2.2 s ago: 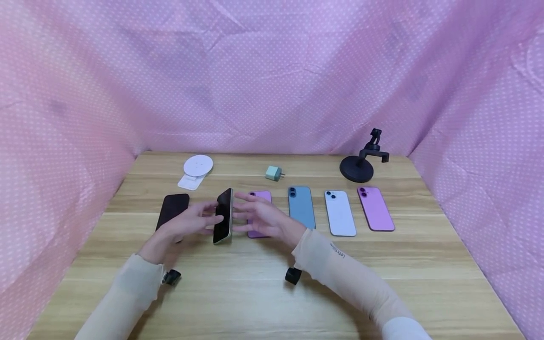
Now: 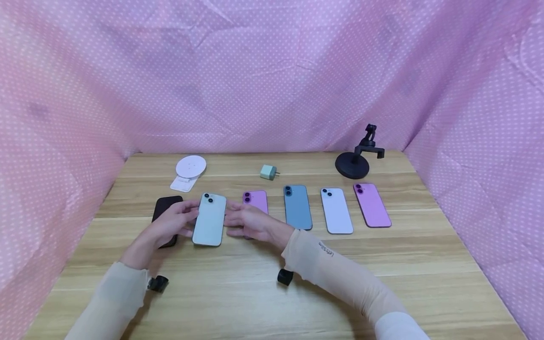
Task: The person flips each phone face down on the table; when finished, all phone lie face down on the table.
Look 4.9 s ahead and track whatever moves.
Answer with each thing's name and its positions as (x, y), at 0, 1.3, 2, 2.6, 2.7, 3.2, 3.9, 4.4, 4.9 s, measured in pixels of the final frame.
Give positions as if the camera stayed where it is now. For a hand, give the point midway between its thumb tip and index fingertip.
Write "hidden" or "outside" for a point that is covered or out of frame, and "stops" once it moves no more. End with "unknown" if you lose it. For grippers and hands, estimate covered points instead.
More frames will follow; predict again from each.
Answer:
left hand: (196, 208) (195, 209) (168, 209) (161, 211) (160, 212) (161, 212) (167, 211) (165, 208) (161, 206)
right hand: (220, 211) (222, 206) (199, 211) (178, 218) (177, 217) (180, 215) (173, 214) (169, 214) (167, 216)

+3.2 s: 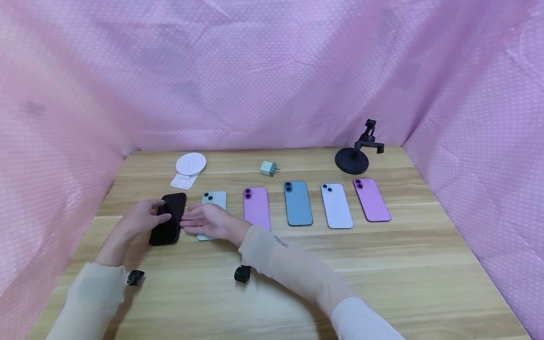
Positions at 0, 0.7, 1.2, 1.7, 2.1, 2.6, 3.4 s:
left hand: (163, 210) (169, 209) (166, 205) (162, 203) (159, 203) (151, 211) (154, 215)
right hand: (182, 213) (174, 211) (171, 211) (168, 214) (167, 215) (168, 215) (172, 215)

